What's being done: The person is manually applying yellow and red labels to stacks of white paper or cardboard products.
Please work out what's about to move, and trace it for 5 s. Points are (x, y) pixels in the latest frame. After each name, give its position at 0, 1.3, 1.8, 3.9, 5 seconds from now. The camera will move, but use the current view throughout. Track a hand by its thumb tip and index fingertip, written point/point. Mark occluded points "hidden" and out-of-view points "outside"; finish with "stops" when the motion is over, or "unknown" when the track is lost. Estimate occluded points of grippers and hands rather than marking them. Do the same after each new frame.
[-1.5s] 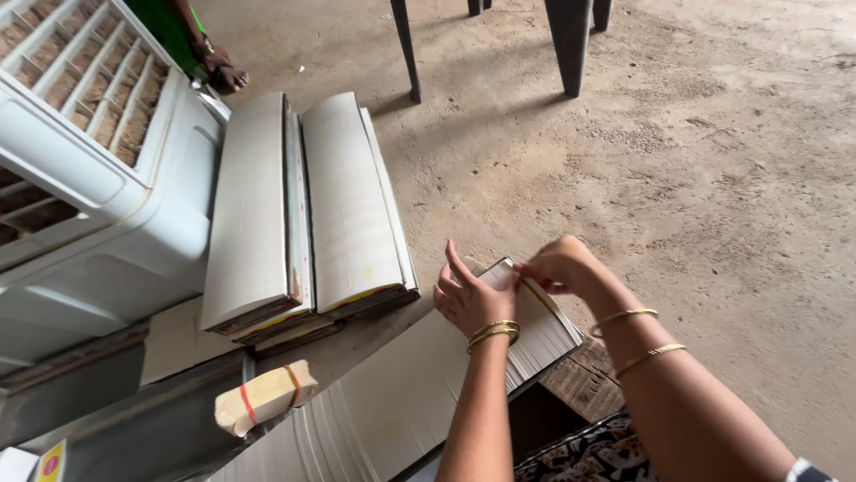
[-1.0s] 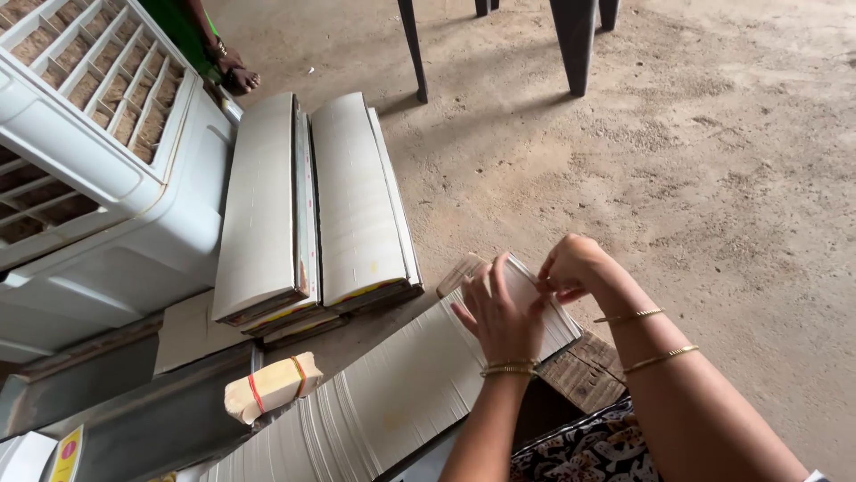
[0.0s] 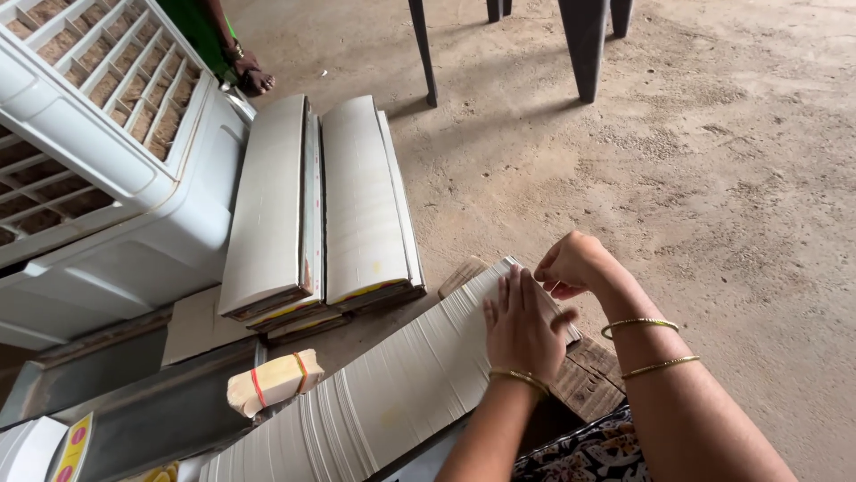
cream block wrapped in red and orange rubber bands: (276, 382) (409, 313) (499, 241) (458, 458) (458, 458)
left hand: (579, 312)/(522, 270) (401, 310)/(386, 299) (501, 277)/(478, 236) outside outside
right hand: (538, 274)/(538, 276) (530, 255)/(542, 244) (546, 231)/(557, 224) (449, 337)/(430, 348) outside

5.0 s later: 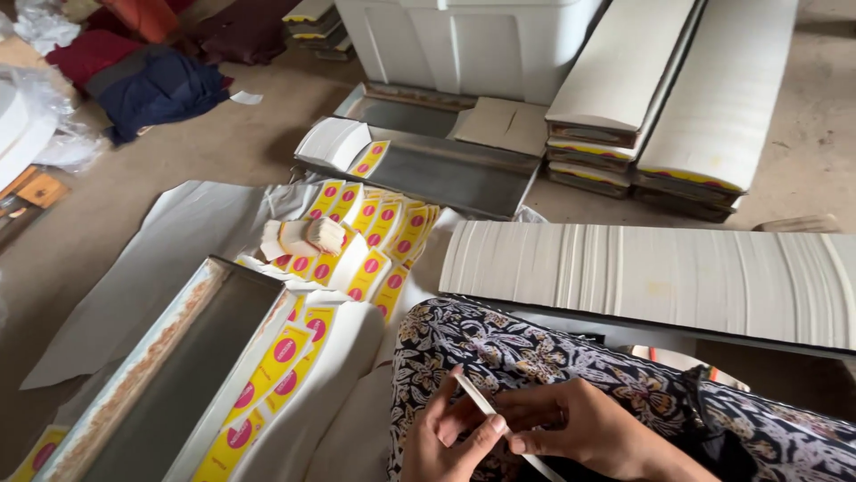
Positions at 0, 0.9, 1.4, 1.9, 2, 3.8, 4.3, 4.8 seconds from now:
thin stack of white and yellow paper blanks: (498, 422) (487, 420) (522, 428) (526, 413) (545, 420) hidden hidden (465, 391)
curved white paper blank: hidden hidden (374, 417) (386, 446) (385, 437) (415, 224) hidden hidden
left hand: (495, 420)/(454, 367) (470, 430)/(450, 378) (354, 399)/(351, 375) (366, 438)/(368, 423) (368, 448)/(371, 418) (405, 215)/(406, 207) (436, 240)/(431, 230) (379, 348)/(396, 331)
right hand: (515, 436)/(490, 399) (515, 450)/(501, 422) (555, 406)/(538, 395) (564, 413)/(537, 401) (556, 412)/(538, 406) unknown

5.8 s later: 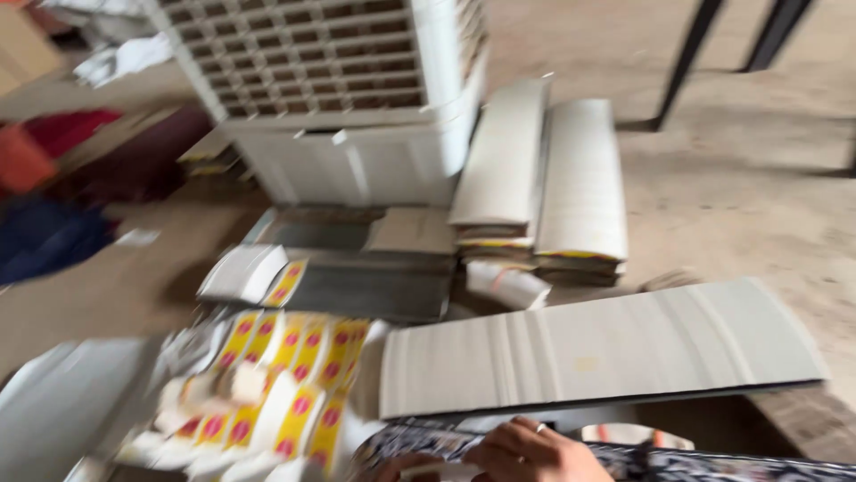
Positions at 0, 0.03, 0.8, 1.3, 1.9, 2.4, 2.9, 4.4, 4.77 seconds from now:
thin stack of white and yellow paper blanks: (444, 471) (458, 458) (796, 298) (774, 302) (755, 310) (754, 316) (759, 315) stops
left hand: (439, 459)/(438, 443) (439, 459)/(438, 443) (751, 280)/(716, 219) (748, 282)/(692, 215) (740, 288)/(676, 223) (736, 288)/(671, 227) (746, 286)/(668, 231) (741, 287)/(670, 228) (740, 283)/(672, 226)
right hand: (488, 480)/(478, 457) (500, 471)/(489, 444) (802, 283)/(803, 276) (775, 286)/(780, 280) (747, 295)/(759, 302) (742, 302)/(755, 309) (739, 278)/(747, 280) (773, 324)/(774, 324) (791, 345)/(803, 348)

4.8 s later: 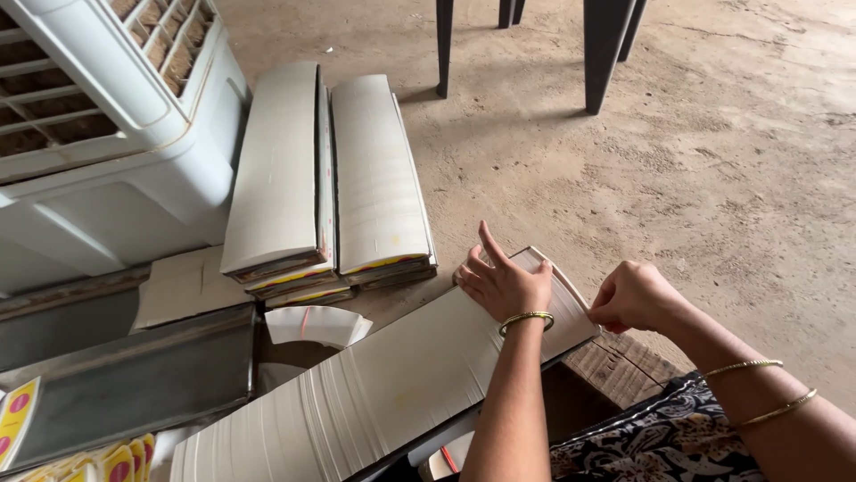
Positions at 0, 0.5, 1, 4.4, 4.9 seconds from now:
cream block wrapped in red and orange rubber bands: (452, 455) (452, 455) (452, 455) (574, 216) (616, 248)
left hand: (544, 265)/(477, 222) (547, 267)/(481, 222) (543, 266)/(476, 225) (577, 240)/(581, 205) (582, 265)/(587, 211)
right hand: (592, 315)/(601, 314) (593, 322)/(597, 323) (560, 272)/(567, 274) unknown

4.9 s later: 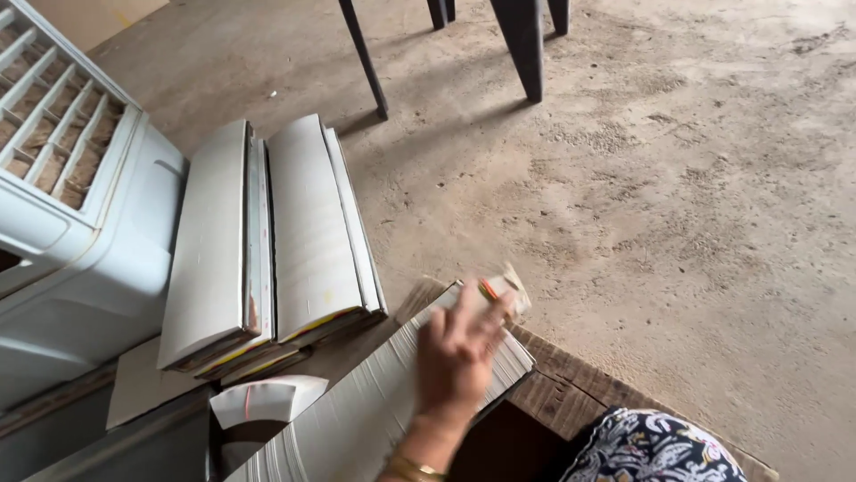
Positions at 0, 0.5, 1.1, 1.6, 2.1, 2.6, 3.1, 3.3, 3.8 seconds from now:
long metal tray packed with white paper blanks: (370, 412) (370, 412) (370, 412) (355, 440) (356, 425) (361, 463) (411, 406) (442, 385) (410, 394)
cream block wrapped in red and orange rubber bands: (496, 297) (522, 348) outside hidden hidden hidden outside outside hidden
left hand: (469, 320)/(452, 266) (502, 369)/(529, 334) outside/(472, 470) (527, 401)/(550, 350) (528, 421)/(530, 380) (532, 420)/(538, 388) outside outside outside

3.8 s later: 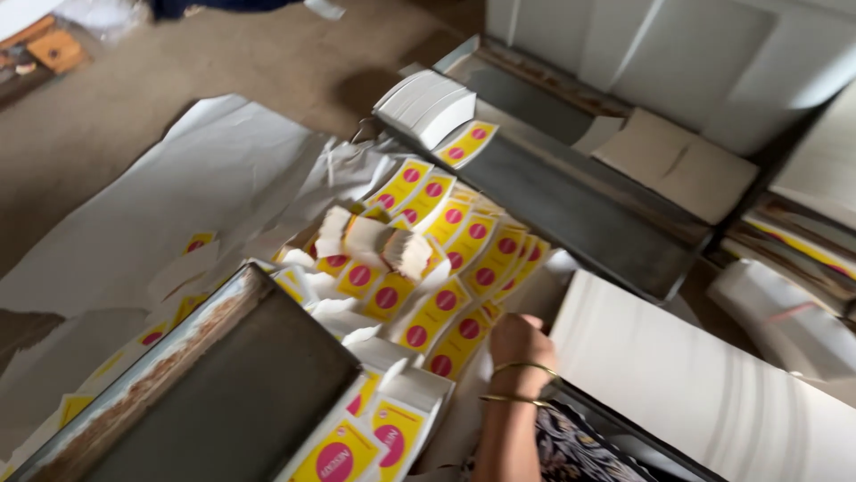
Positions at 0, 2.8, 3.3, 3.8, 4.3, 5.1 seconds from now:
long metal tray packed with white paper blanks: (749, 402) (736, 420) (717, 421) stops
left hand: (538, 333)/(541, 326) (608, 346)/(627, 329) (624, 367)/(640, 358) (628, 367)/(645, 363) (636, 377)/(652, 373) (782, 454)/(820, 454)
right hand: (508, 333)/(514, 339) outside outside outside outside outside

